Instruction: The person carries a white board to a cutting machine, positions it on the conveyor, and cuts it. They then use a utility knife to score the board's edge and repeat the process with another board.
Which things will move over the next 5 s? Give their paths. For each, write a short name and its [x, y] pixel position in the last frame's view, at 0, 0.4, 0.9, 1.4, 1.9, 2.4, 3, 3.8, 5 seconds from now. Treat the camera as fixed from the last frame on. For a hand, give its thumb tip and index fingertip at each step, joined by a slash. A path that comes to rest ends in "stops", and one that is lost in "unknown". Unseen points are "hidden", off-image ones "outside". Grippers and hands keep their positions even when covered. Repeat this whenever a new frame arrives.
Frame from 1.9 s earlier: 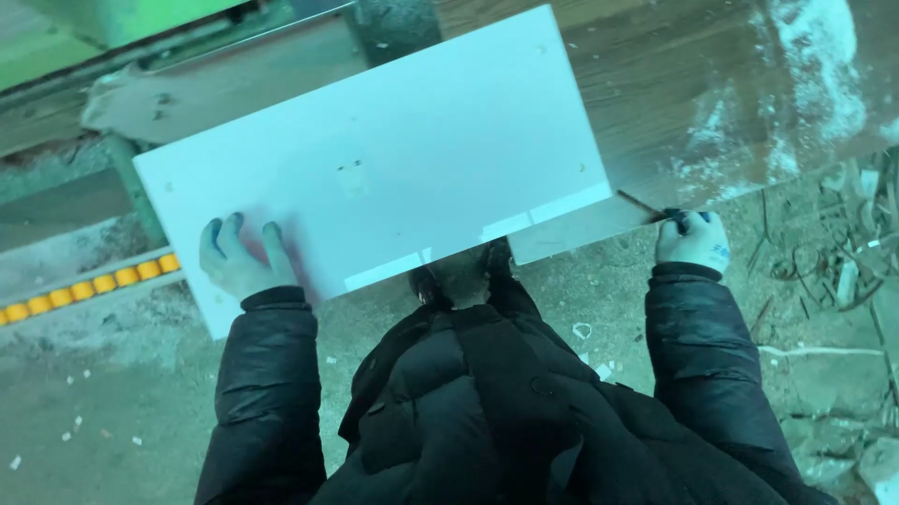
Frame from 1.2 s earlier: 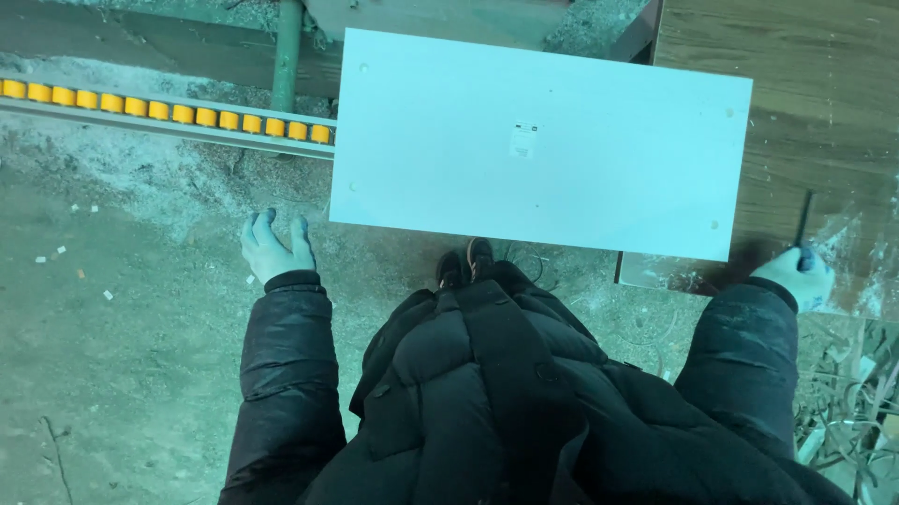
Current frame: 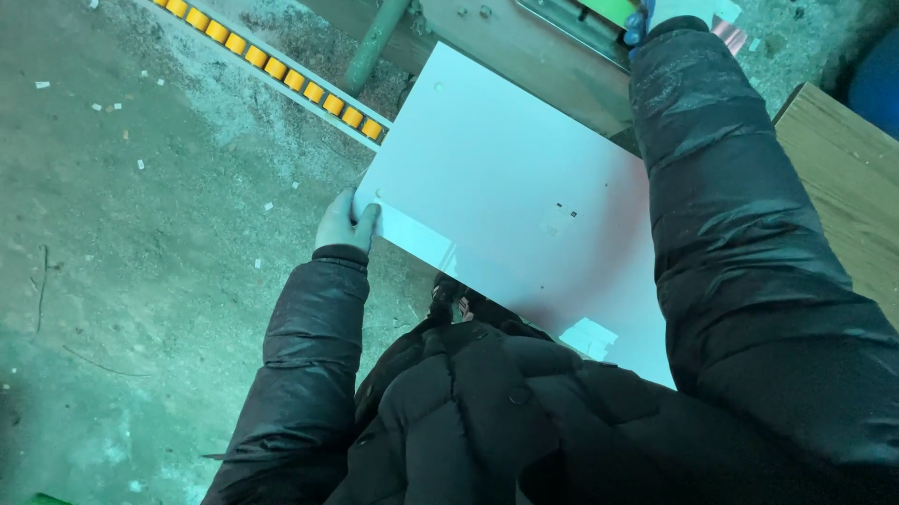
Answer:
long white rectangular board: [541, 217] [539, 232] [540, 240] [540, 226] [413, 199] [126, 213] outside outside outside
left hand: [379, 204]/[359, 193] [378, 194]/[353, 183] [422, 131]/[384, 97] [392, 82]/[366, 107] [22, 168]/[65, 135] outside outside outside outside
right hand: outside/[658, 11] [674, 171]/[682, 161] [765, 285]/[783, 284] [713, 338]/[713, 367] [688, 244]/[668, 252] [268, 56]/[306, 78] outside outside outside

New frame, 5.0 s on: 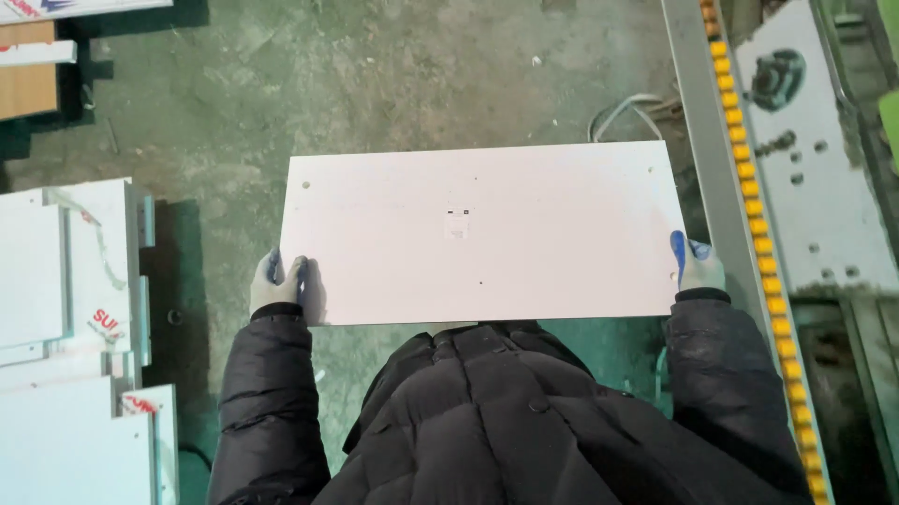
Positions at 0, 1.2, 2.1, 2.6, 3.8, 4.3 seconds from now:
long white rectangular board: [479, 233] outside outside outside hidden hidden
left hand: [303, 253]/[277, 248] outside outside [35, 11]/[42, 18] outside outside
right hand: [674, 231]/[682, 243] outside outside outside outside [317, 101]/[326, 106]

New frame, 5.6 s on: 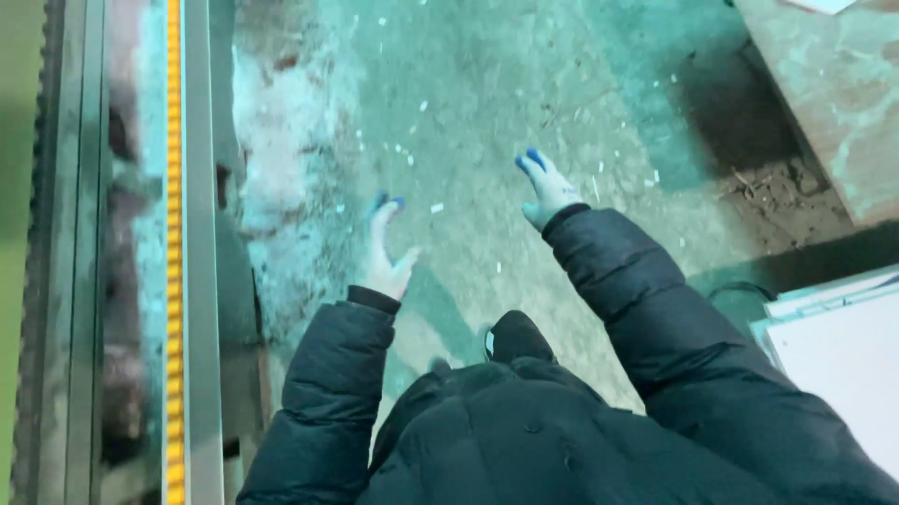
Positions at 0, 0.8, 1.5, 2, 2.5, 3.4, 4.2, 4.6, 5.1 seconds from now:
left hand: [418, 248]/[395, 205] outside outside outside outside outside outside outside outside
right hand: [523, 206]/[517, 157] outside outside outside outside outside outside outside outside

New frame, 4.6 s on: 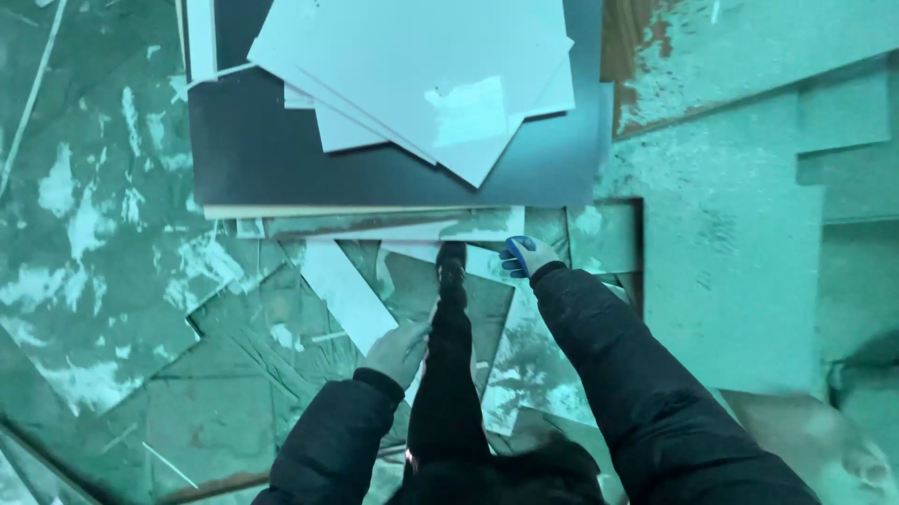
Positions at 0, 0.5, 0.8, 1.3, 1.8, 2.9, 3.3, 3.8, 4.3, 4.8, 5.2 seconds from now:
white squarish board: [435, 63] [440, 121] [428, 126] [477, 134] [541, 194] outside outside outside outside outside outside
left hand: [430, 338]/[432, 323] [359, 292]/[363, 288] [355, 203]/[362, 205] [428, 141]/[426, 152] [467, 252]/[462, 234] outside outside outside outside outside outside
right hand: [508, 237]/[506, 240] [498, 152]/[502, 179] [491, 228]/[499, 205] [489, 224]/[498, 242] [534, 375]/[516, 382] outside outside outside outside outside outside

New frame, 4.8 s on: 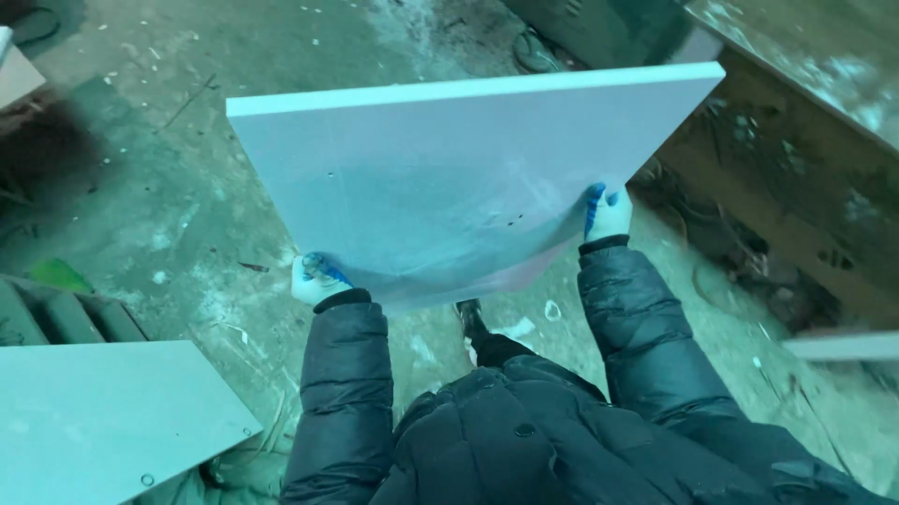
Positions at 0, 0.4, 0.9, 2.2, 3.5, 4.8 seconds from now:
white squarish board: [464, 196] [358, 53] outside outside outside outside
left hand: [296, 253]/[297, 242] [187, 89]/[156, 94] outside outside outside outside
right hand: [600, 168]/[598, 181] outside outside outside outside outside

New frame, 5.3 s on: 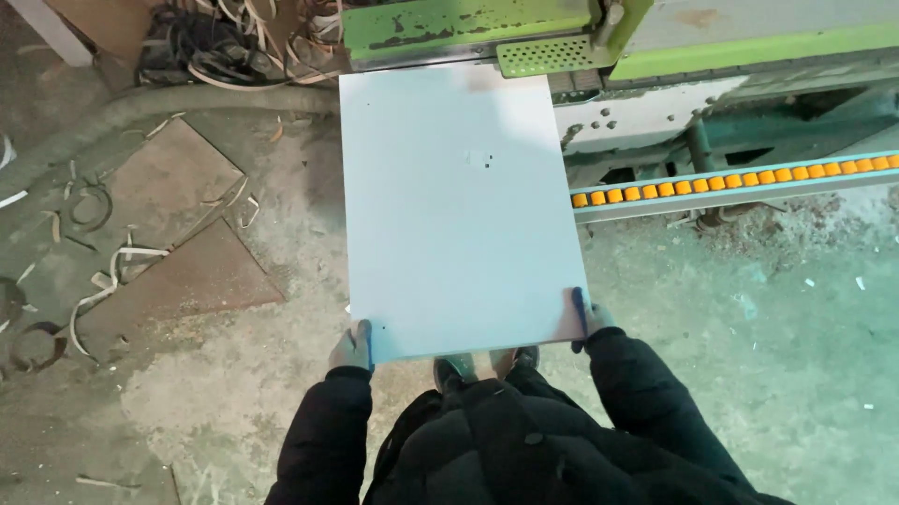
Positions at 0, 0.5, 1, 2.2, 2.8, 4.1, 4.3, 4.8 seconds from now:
white squarish board: [461, 208] [466, 193] [521, 188] [582, 183] [662, 180] [691, 170] stops
left hand: [373, 318]/[355, 328] [381, 309]/[367, 325] [444, 303]/[429, 321] [525, 287]/[499, 305] [536, 250]/[531, 235] [674, 196]/[679, 188] [683, 196]/[689, 190] [763, 207]/[765, 199]
right hand: [570, 297]/[564, 320] [589, 277]/[593, 287] [651, 270]/[650, 283] [706, 259]/[695, 276] [735, 291]/[710, 303] [829, 338]/[805, 338] [854, 351]/[828, 351] [864, 350]/[835, 351]

